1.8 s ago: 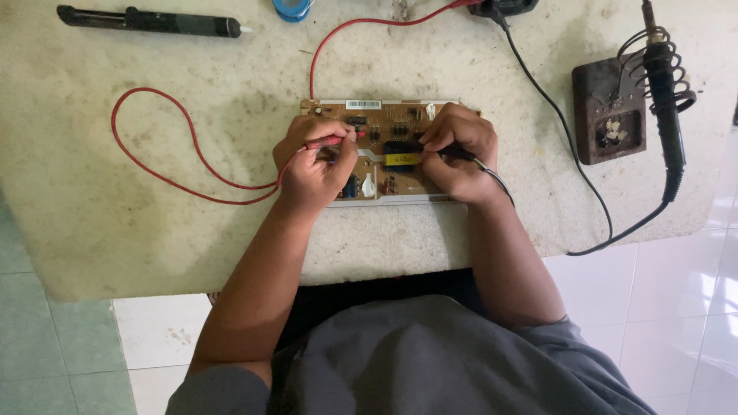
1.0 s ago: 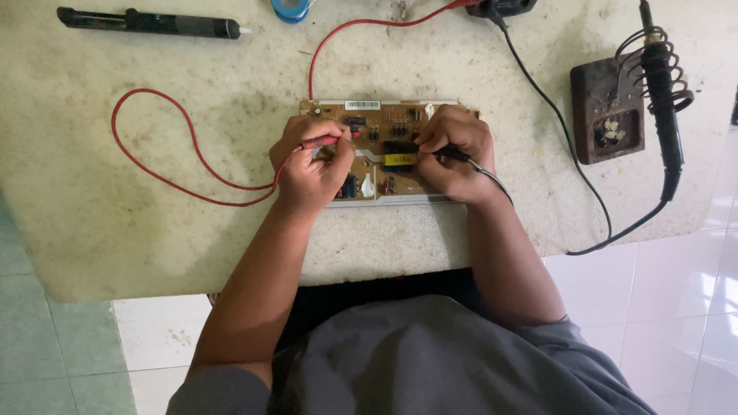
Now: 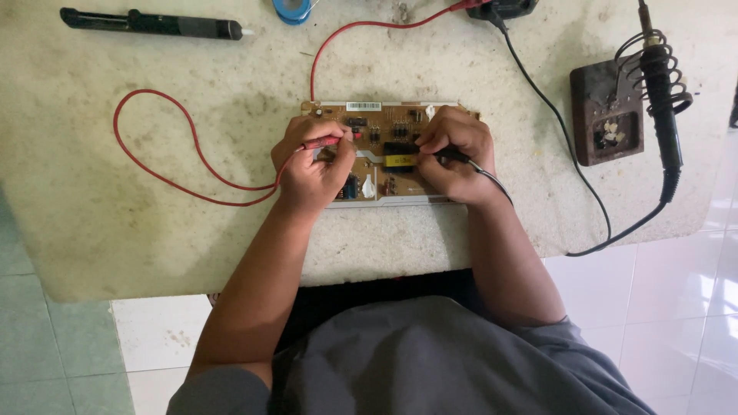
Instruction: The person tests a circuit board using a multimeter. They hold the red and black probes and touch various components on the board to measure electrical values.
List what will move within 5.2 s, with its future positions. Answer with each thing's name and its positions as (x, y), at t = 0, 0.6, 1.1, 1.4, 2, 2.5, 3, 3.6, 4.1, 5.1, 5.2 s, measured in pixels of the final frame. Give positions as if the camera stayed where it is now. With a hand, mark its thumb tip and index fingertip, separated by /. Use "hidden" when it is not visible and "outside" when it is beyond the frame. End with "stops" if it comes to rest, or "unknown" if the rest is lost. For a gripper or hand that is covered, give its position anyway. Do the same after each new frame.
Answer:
red multimeter probe: (330, 141) (329, 141) (330, 140) (330, 142) (329, 142) (315, 146) (312, 142) (287, 129) (297, 133) stops
black multimeter probe: (445, 152) (419, 127) (416, 133) (416, 133) (415, 133) (415, 142) stops
left hand: (349, 131)/(344, 139) (345, 131)/(344, 137) (348, 133)/(345, 138) (348, 133)/(346, 136) (347, 132)/(344, 137) (331, 135)/(328, 140) (329, 130)/(323, 138) (304, 118)/(299, 126) (313, 118)/(308, 127) stops
right hand: (418, 149)/(427, 156) (417, 129)/(425, 130) (406, 135)/(417, 139) (408, 135)/(416, 140) (409, 134)/(417, 139) (405, 143)/(415, 149) stops

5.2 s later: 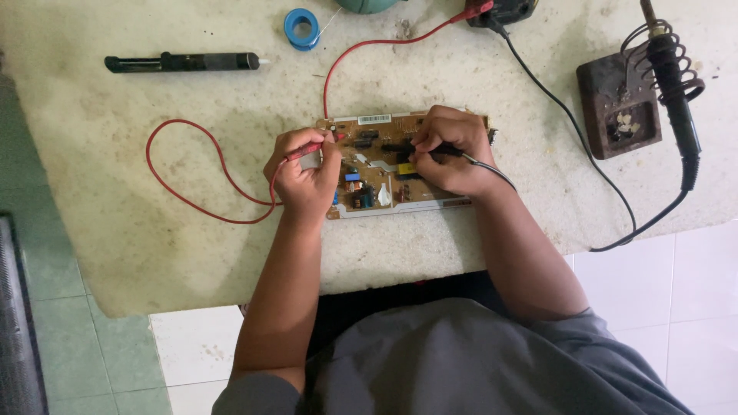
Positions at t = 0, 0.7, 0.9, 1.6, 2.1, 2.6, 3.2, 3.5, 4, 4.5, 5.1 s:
red multimeter probe: (314, 148) (314, 148) (305, 144) (247, 167) (205, 171) (362, 209) (426, 208) stops
black multimeter probe: (422, 149) (422, 149) (435, 139) (566, 150) (550, 161) (532, 184) (511, 215) (506, 218) stops
left hand: (325, 134)/(321, 142) (325, 135)/(321, 141) (317, 133)/(312, 139) (269, 156)/(253, 161) (225, 155)/(203, 164) (378, 205)/(364, 203) (447, 206)/(450, 206) stops
right hand: (416, 152)/(424, 157) (416, 150)/(423, 156) (430, 140)/(443, 141) (583, 161)/(587, 153) (566, 167)/(572, 162) (527, 190)/(542, 190) (511, 215)/(518, 227) (505, 217)/(510, 230) stops

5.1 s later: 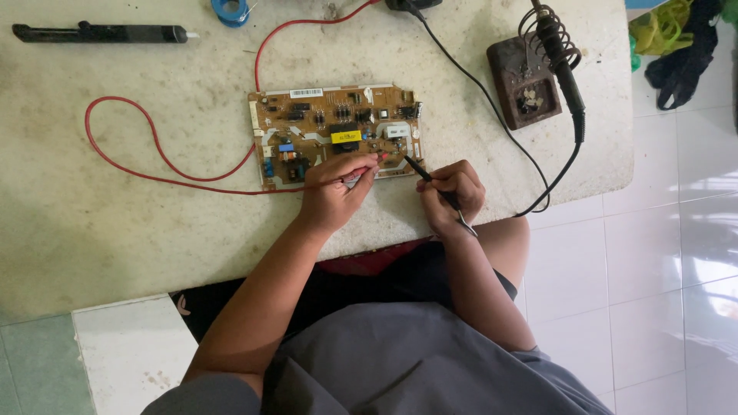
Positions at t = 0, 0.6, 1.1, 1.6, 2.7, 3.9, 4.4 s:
black multimeter probe: (434, 183) (433, 182) (431, 187) (430, 187) (430, 187) (449, 145) (448, 145)
right hand: (431, 183)/(436, 190) (432, 181)/(436, 190) (430, 187)/(435, 196) (429, 188)/(436, 197) (428, 187)/(436, 196) (452, 148)/(453, 146) (449, 147)/(449, 144)

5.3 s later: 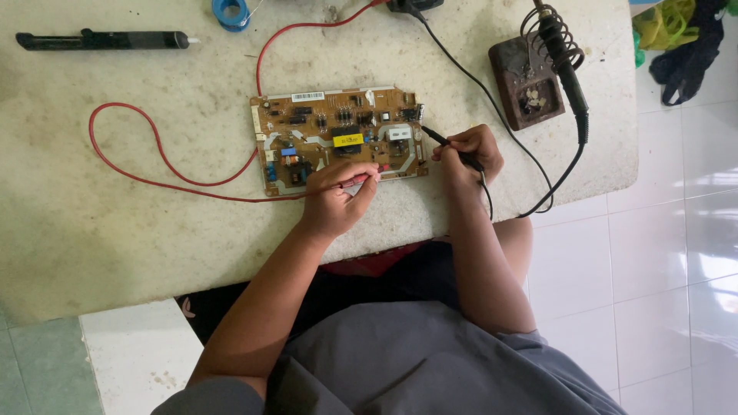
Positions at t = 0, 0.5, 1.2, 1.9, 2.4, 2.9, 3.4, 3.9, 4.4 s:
black multimeter probe: (451, 146) (451, 147) (448, 145) (449, 144) (448, 144) (449, 145) (447, 92) (440, 102) (439, 101)
right hand: (453, 148)/(453, 148) (453, 148)/(454, 148) (450, 147)/(452, 149) (450, 147)/(454, 150) (450, 146)/(454, 151) (450, 146)/(453, 149) (449, 99)/(459, 97) (437, 102)/(453, 105) (435, 101)/(449, 106)

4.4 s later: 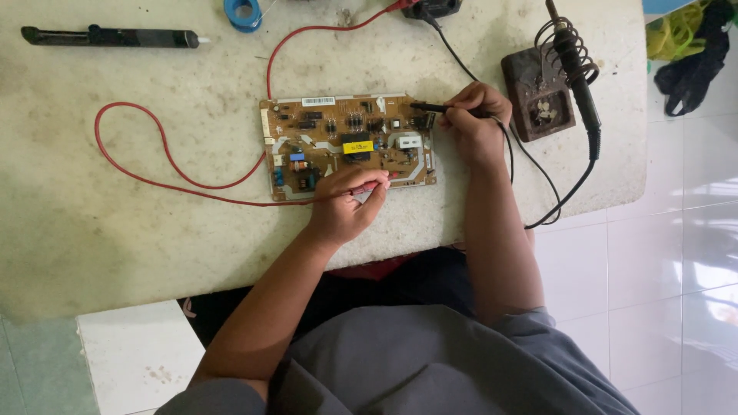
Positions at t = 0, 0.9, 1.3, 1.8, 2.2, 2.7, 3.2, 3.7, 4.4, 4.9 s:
red multimeter probe: (370, 186) (343, 173) (318, 142) (323, 144) (325, 144) (325, 144) (325, 144) (325, 143) (324, 144) (308, 141)
black multimeter probe: (450, 110) (449, 110) (447, 110) (448, 110) (448, 112) (448, 111) (449, 111) (455, 107) (402, 146) (401, 145)
left hand: (384, 181)/(386, 184) (356, 165)/(357, 167) (334, 135)/(331, 135) (339, 135)/(336, 135) (340, 136)/(340, 136) (339, 135)/(339, 137) (338, 135)/(338, 137) (338, 135)/(339, 136) (337, 136)/(339, 136) (328, 131)/(327, 133)
right hand: (446, 109)/(460, 114) (447, 109)/(460, 114) (446, 110)/(460, 115) (445, 110)/(459, 114) (446, 110)/(459, 114) (447, 110)/(460, 115) (446, 110)/(459, 113) (462, 114)/(465, 110) (398, 145)/(408, 154) (396, 145)/(406, 152)

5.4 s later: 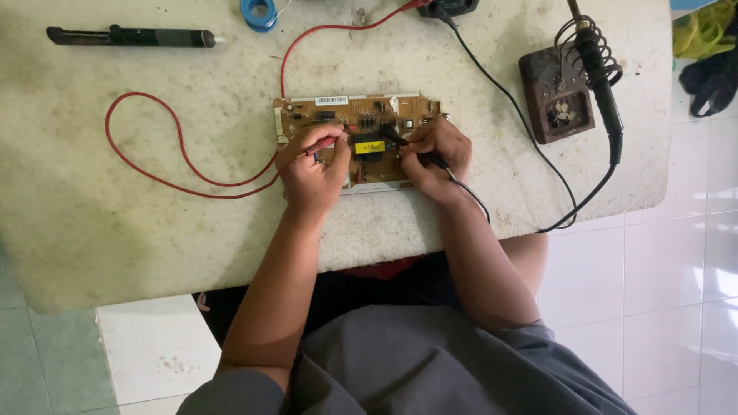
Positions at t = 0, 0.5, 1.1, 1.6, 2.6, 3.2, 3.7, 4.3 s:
red multimeter probe: (326, 142) (328, 142) (326, 141) (325, 140) (327, 142) (328, 143) (324, 144) (309, 151)
black multimeter probe: (413, 146) (412, 147) (413, 146) (413, 145) (433, 126) stops
left hand: (342, 134)/(341, 135) (344, 133)/(342, 134) (344, 133)/(343, 133) (342, 134)/(341, 134) (342, 134)/(343, 134) (342, 134)/(343, 135) (340, 134)/(339, 137) (324, 141)/(322, 143)
right hand: (406, 146)/(415, 154) (406, 146)/(414, 154) (405, 145)/(415, 152) (405, 145)/(415, 153) (425, 127)/(436, 131) (434, 124)/(442, 128) stops

